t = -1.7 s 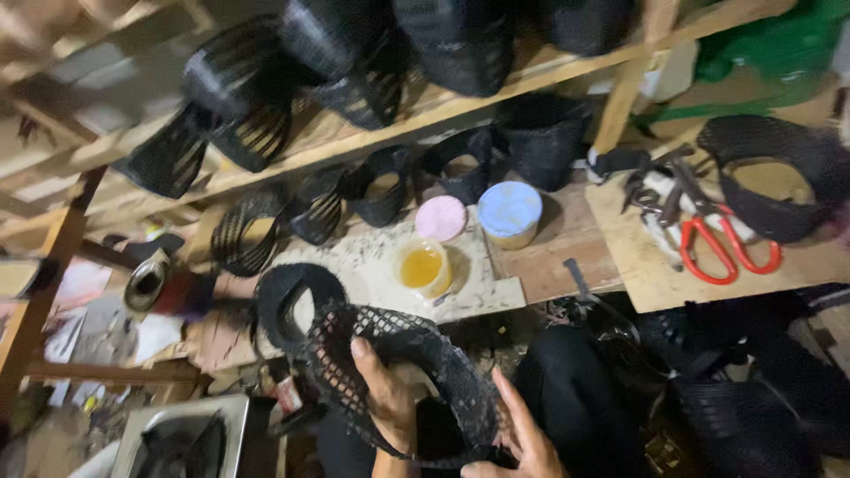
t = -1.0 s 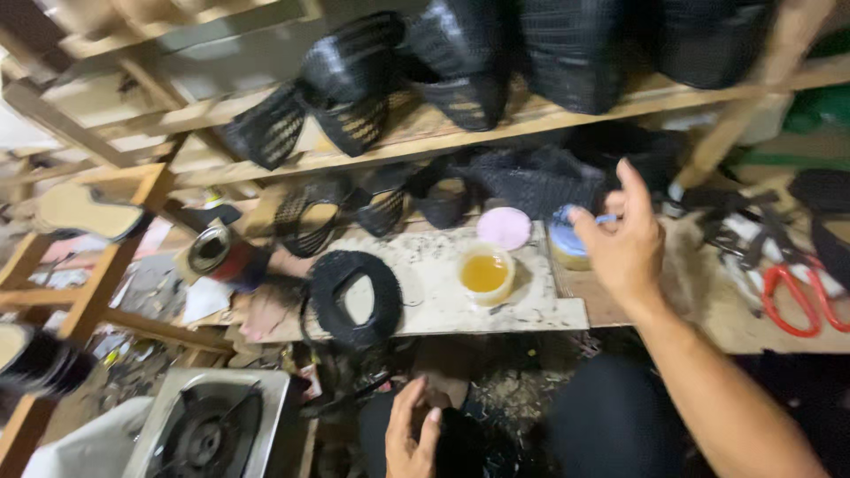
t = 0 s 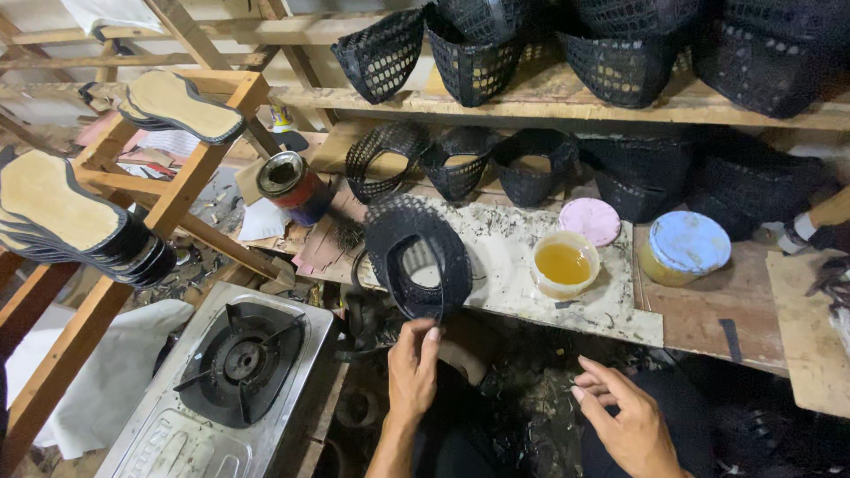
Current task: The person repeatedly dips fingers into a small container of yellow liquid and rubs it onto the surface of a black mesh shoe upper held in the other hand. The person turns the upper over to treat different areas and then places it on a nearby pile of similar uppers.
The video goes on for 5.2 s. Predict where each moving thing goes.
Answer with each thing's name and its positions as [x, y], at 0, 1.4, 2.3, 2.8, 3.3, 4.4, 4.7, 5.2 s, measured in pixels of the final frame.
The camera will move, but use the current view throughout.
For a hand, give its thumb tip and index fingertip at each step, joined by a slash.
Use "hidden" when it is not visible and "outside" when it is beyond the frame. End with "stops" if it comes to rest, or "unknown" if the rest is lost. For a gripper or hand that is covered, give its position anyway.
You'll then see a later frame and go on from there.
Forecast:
black mesh shoe upper: [416, 256] [442, 390] [445, 381] [448, 381] [479, 388] [532, 444] [529, 444] [464, 387]
left hand: [433, 333]/[431, 326] [453, 347]/[461, 374] [472, 338]/[484, 351] [453, 340]/[468, 363] [475, 347]/[484, 342] [536, 452]/[546, 453] [538, 460]/[533, 450] [471, 359]/[480, 376]
right hand: [579, 395]/[583, 359] [535, 293]/[552, 265] [554, 291]/[574, 245] [542, 342]/[544, 312] [549, 380]/[540, 345] [554, 365]/[563, 324] [552, 364]/[558, 324] [537, 402]/[531, 353]

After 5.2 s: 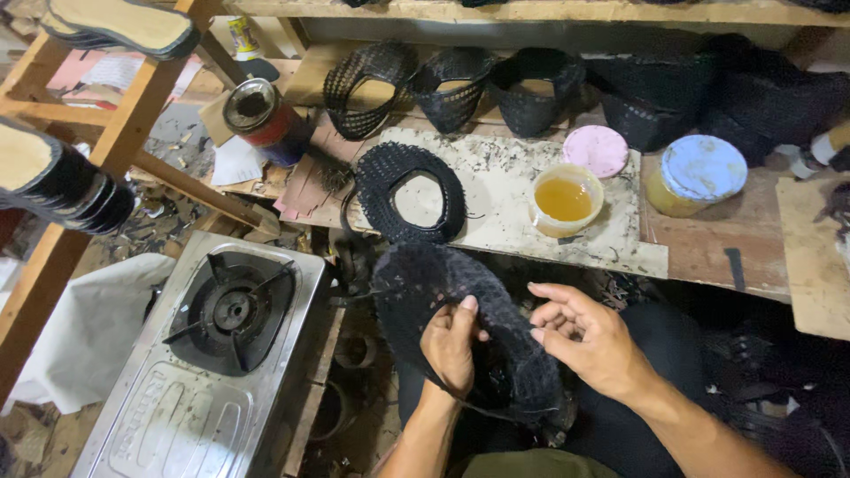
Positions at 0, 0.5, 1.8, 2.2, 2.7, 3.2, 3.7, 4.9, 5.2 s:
black mesh shoe upper: [465, 325] [458, 326] [489, 348] [486, 340] [472, 331] [468, 337] [477, 334] [456, 306] [456, 303]
left hand: [469, 298]/[478, 315] [460, 290]/[465, 324] [504, 322]/[517, 295] [499, 305]/[501, 289] [468, 289]/[476, 281] [486, 309]/[479, 335] [496, 306]/[497, 333] [495, 303]/[504, 297] [488, 298]/[499, 296]
right hand: [537, 336]/[531, 290] [543, 301]/[543, 268] [545, 317]/[520, 290] [553, 323]/[525, 309] [525, 337]/[513, 287] [541, 235]/[556, 200] [544, 342]/[519, 317] [552, 266]/[553, 231] [558, 226]/[576, 221]

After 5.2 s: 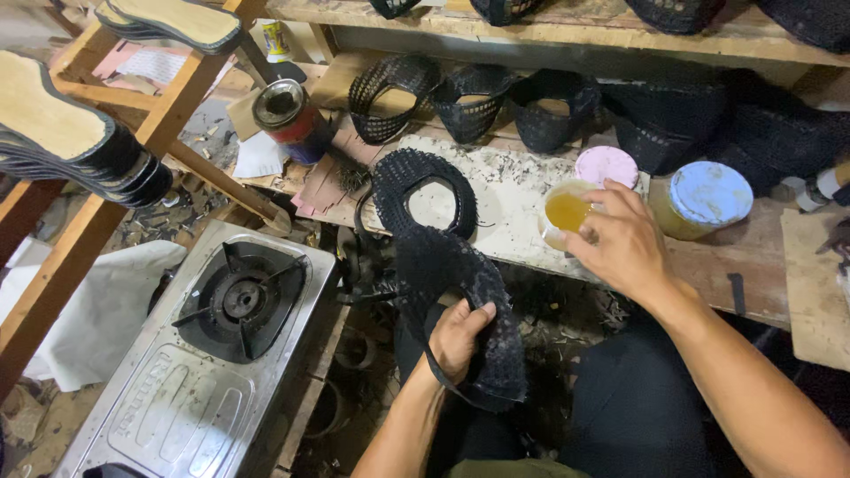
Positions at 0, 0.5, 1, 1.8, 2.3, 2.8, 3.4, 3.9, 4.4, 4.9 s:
black mesh shoe upper: [460, 308] [471, 306] [471, 304] [446, 297] [441, 313] [429, 323] [437, 315] [472, 313] [571, 264] [627, 253]
left hand: [492, 306]/[503, 305] [509, 307]/[522, 305] [505, 303]/[516, 301] [494, 292]/[505, 287] [471, 322]/[460, 337] [466, 313]/[458, 328] [468, 286]/[470, 314] [510, 313]/[504, 304] [462, 256]/[453, 235] [419, 273]/[414, 294]
right hand: [565, 240]/[583, 237] [553, 339]/[523, 308] [578, 337]/[555, 316] [559, 354]/[551, 330] [554, 365]/[547, 340] [552, 366]/[544, 339] [532, 398]/[564, 317] [556, 364]/[589, 313] [647, 336]/[701, 306] [684, 326]/[734, 304]

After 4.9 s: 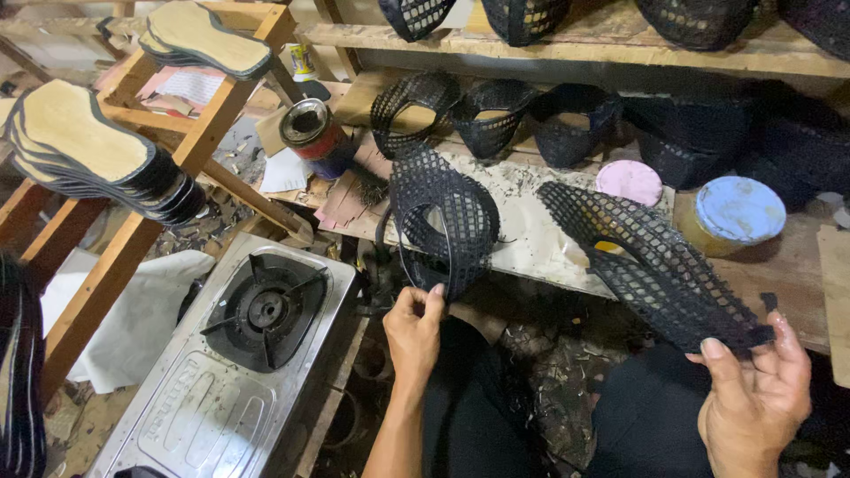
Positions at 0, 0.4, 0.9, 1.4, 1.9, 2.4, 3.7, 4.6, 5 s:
black mesh shoe upper: [651, 270] [657, 266] [676, 266] [689, 263] [654, 248] [505, 303] [551, 386] [509, 340] [522, 323]
black mesh shoe upper: [442, 223] [458, 224] [497, 310] [512, 299] [453, 265] [462, 318] [530, 390] [494, 339] [509, 317]
left hand: [437, 287]/[432, 308] [426, 302]/[410, 312] [411, 311]/[410, 294] [422, 305]/[420, 289] [502, 318]/[504, 321] [521, 341]/[537, 329] [536, 357]/[526, 339] [487, 303]/[483, 290] [484, 331]/[473, 281]
right hand: [713, 347]/[767, 325] [716, 349]/[772, 326] [732, 349]/[784, 327] [741, 349]/[792, 327] [675, 337]/[716, 305] [566, 374]/[592, 318] [560, 401]/[551, 343] [553, 399]/[584, 339] [563, 383]/[543, 348]

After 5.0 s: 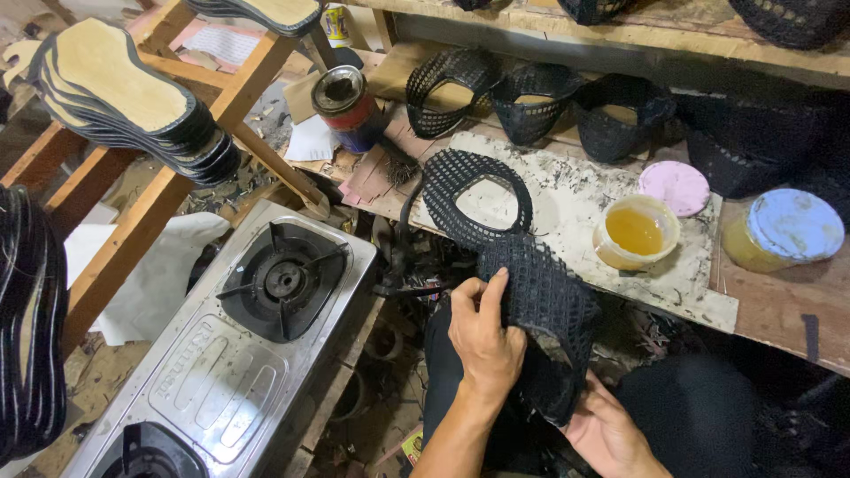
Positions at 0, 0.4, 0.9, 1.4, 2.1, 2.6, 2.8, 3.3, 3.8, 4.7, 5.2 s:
black mesh shoe upper: [542, 319] [549, 308] [537, 295] [543, 313] [596, 377] [597, 341] [509, 316] [519, 312] [507, 295] [553, 359] [480, 341]
black mesh shoe upper: [531, 312] [537, 305] [520, 291] [533, 307] [459, 174] [478, 196] stops
left hand: [503, 324]/[499, 271] [519, 310]/[488, 274] [531, 357]/[544, 348] [527, 364]/[541, 349] [490, 213]/[478, 215] [550, 375]/[565, 387] [548, 377]/[549, 379] [513, 323]/[523, 314] [521, 327]/[536, 320] [531, 329]/[546, 324] [514, 316]/[515, 322]
right hand: [577, 384]/[558, 346] [598, 382]/[638, 333] [598, 372]/[625, 328] [599, 375]/[627, 328] [611, 442]/[653, 385] [595, 433]/[602, 413] [552, 440]/[535, 414] [595, 262]/[614, 214] [585, 370]/[563, 337] [597, 371]/[567, 371] [615, 266]/[626, 257]

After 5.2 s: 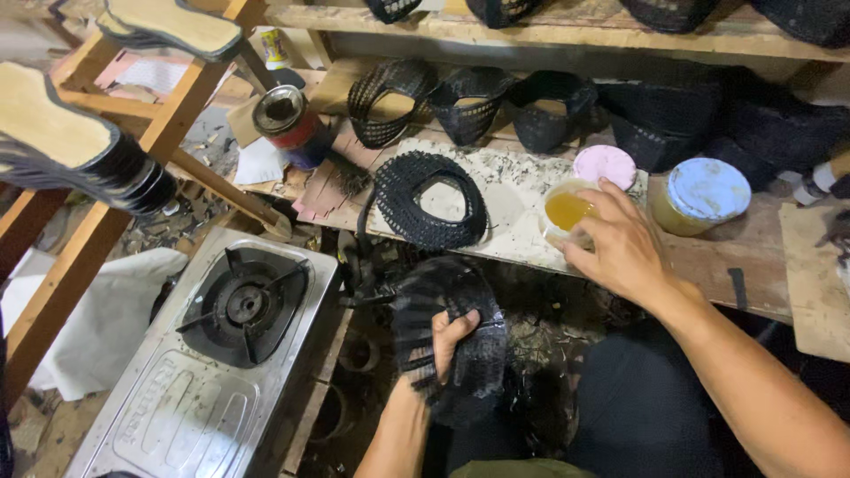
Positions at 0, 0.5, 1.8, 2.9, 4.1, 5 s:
black mesh shoe upper: [452, 339] [514, 360] [482, 360] [486, 343] [494, 336] [489, 349]
left hand: [480, 309]/[483, 315] [489, 309]/[502, 308] [490, 291]/[504, 289] [470, 271]/[486, 267] [492, 280]/[496, 272] [492, 299]/[506, 302]
right hand: [566, 247]/[575, 238] [553, 327]/[521, 308] [547, 313]/[523, 282] [517, 328]/[512, 270] [551, 291]/[522, 264] [536, 271]/[537, 237]

